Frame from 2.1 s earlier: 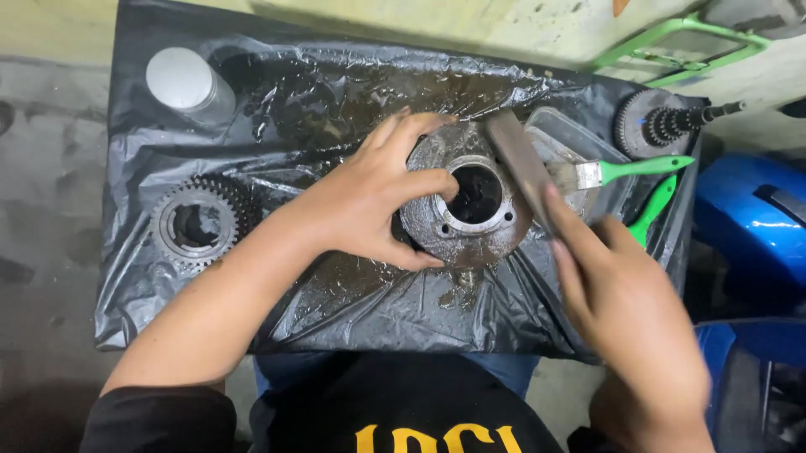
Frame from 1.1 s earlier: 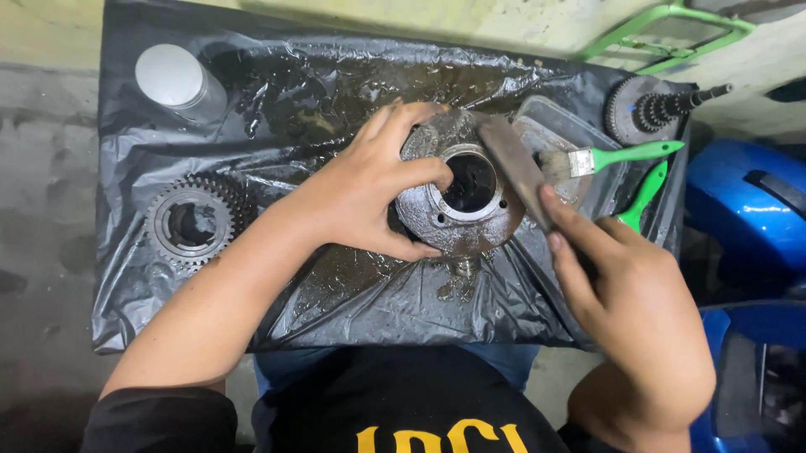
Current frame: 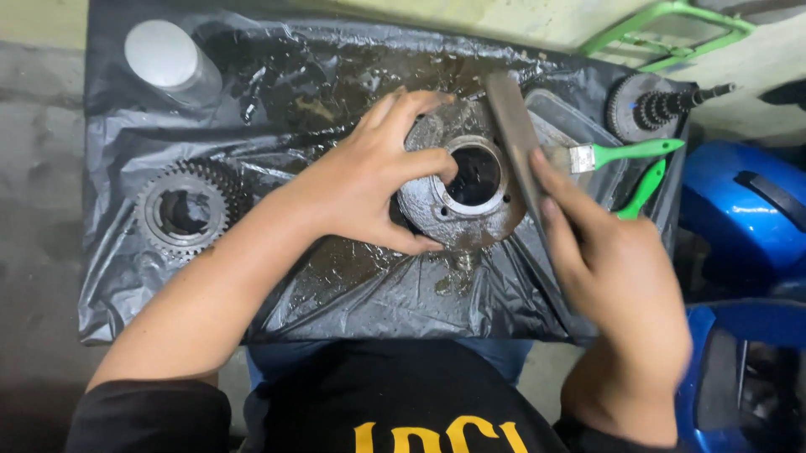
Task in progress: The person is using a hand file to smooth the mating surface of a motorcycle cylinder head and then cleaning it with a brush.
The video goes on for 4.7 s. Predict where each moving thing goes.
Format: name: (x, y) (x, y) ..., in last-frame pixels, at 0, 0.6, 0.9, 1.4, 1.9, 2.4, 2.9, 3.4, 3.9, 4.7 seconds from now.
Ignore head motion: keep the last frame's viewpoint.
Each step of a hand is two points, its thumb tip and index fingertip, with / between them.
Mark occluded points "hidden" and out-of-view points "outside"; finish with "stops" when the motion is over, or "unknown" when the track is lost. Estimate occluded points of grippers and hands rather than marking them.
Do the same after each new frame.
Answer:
long wooden-handled wire brush: (531, 169) (511, 146) (524, 184) (513, 149) (517, 159) (534, 190) (523, 182) (524, 171) (513, 145) (560, 216)
right hand: (549, 215)/(537, 160) (527, 189)/(517, 140) (540, 225)/(530, 175) (527, 191)/(519, 141) (536, 206)/(524, 158) (550, 233)/(537, 180) (535, 224)/(528, 173) (546, 218)/(530, 167) (529, 190)/(520, 142) (589, 255)/(565, 215)

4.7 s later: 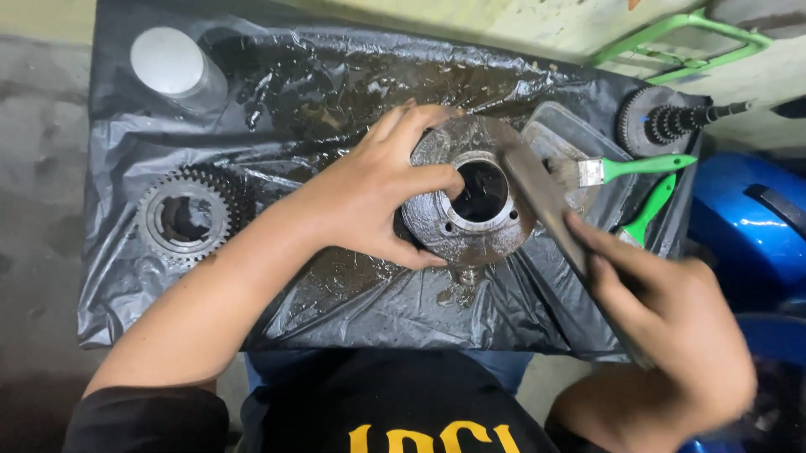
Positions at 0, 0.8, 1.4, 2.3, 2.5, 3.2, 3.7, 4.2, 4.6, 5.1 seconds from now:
long wooden-handled wire brush: (569, 230) (566, 236) (557, 219) (578, 244) (542, 171) (554, 212) (562, 217) (570, 211) (525, 183) (543, 199)
right hand: (598, 271)/(574, 229) (587, 277)/(567, 226) (594, 264)/(567, 218) (624, 283)/(586, 246) (572, 220)/(550, 173) (602, 256)/(566, 211) (613, 258)/(574, 215) (618, 258)/(580, 202) (560, 229)/(536, 182) (577, 250)/(554, 200)

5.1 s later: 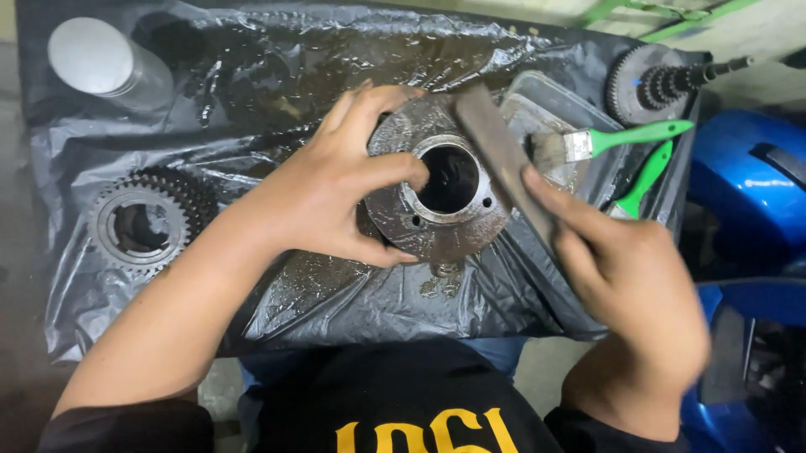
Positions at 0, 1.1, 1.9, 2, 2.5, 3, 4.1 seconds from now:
long wooden-handled wire brush: (523, 180) (557, 224) (491, 139) (531, 186) (542, 214) (536, 220) (502, 165)
right hand: (562, 233)/(534, 181) (611, 262)/(567, 222) (533, 190)/(501, 141) (590, 233)/(543, 183) (592, 265)/(549, 211) (587, 269)/(547, 218) (540, 224)/(512, 167)

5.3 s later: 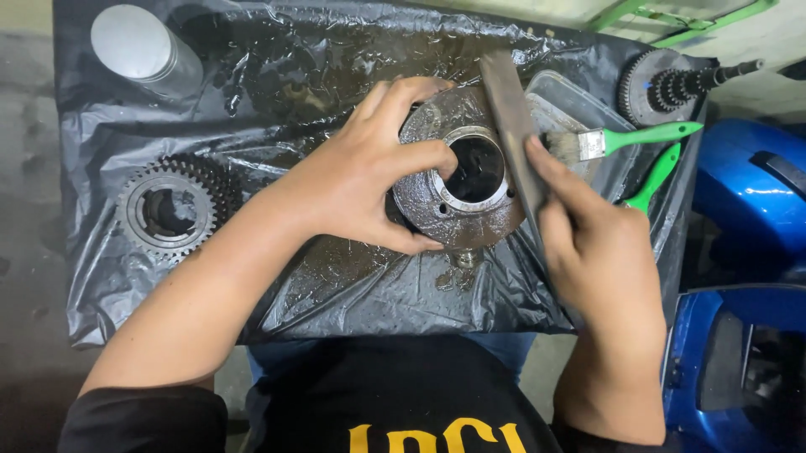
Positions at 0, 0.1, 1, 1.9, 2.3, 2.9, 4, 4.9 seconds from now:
long wooden-handled wire brush: (524, 152) (520, 145) (538, 193) (553, 242) (515, 127) (538, 175) (537, 209) (544, 219)
right hand: (558, 207)/(532, 150) (555, 202)/(529, 145) (573, 246)/(546, 189) (583, 290)/(562, 233) (548, 176)/(521, 120) (570, 227)/(548, 167) (554, 257)/(546, 201) (569, 265)/(555, 215)

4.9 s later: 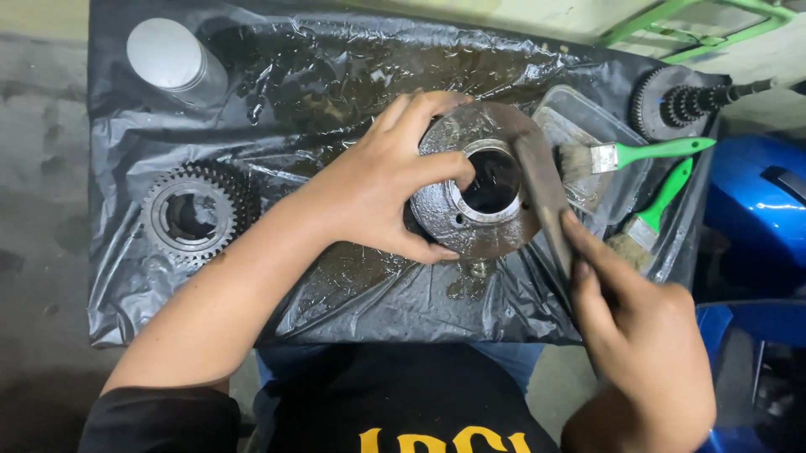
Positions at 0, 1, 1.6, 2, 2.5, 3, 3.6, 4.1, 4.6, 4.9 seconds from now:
long wooden-handled wire brush: (559, 229) (518, 140) (519, 153) (572, 232) (536, 153) (553, 180) (566, 256) (542, 195) (525, 150) (556, 230)
right hand: (584, 276)/(569, 226) (547, 186)/(529, 132) (549, 202)/(529, 146) (595, 282)/(580, 228) (562, 204)/(547, 149) (566, 229)/(560, 176) (572, 306)/(577, 252) (557, 250)/(551, 191) (548, 206)/(532, 148) (582, 284)/(566, 231)

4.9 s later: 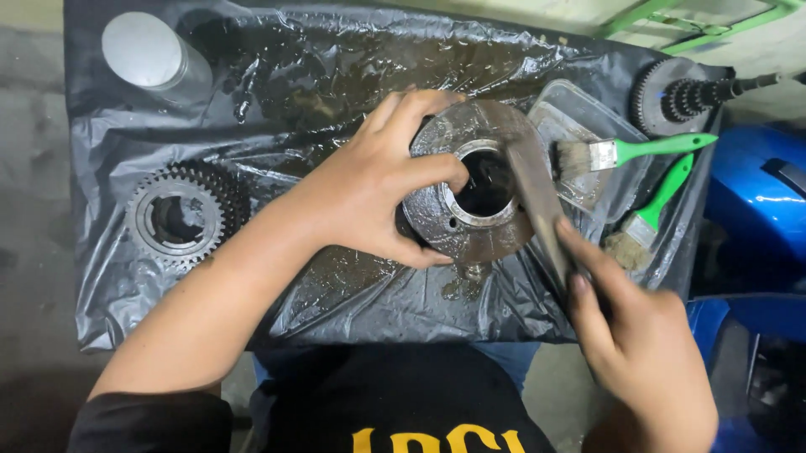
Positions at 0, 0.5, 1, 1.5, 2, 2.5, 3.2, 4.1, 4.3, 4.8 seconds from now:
long wooden-handled wire brush: (554, 232) (522, 153) (547, 213) (551, 263) (544, 237) (537, 162) (536, 157) (560, 229) (546, 199) (564, 232)
right hand: (580, 287)/(564, 233) (550, 210)/(534, 150) (571, 261)/(558, 205) (573, 314)/(565, 259) (565, 291)/(556, 231) (560, 211)/(548, 158) (556, 214)/(545, 154) (593, 294)/(571, 225) (584, 262)/(556, 193) (603, 299)/(573, 230)

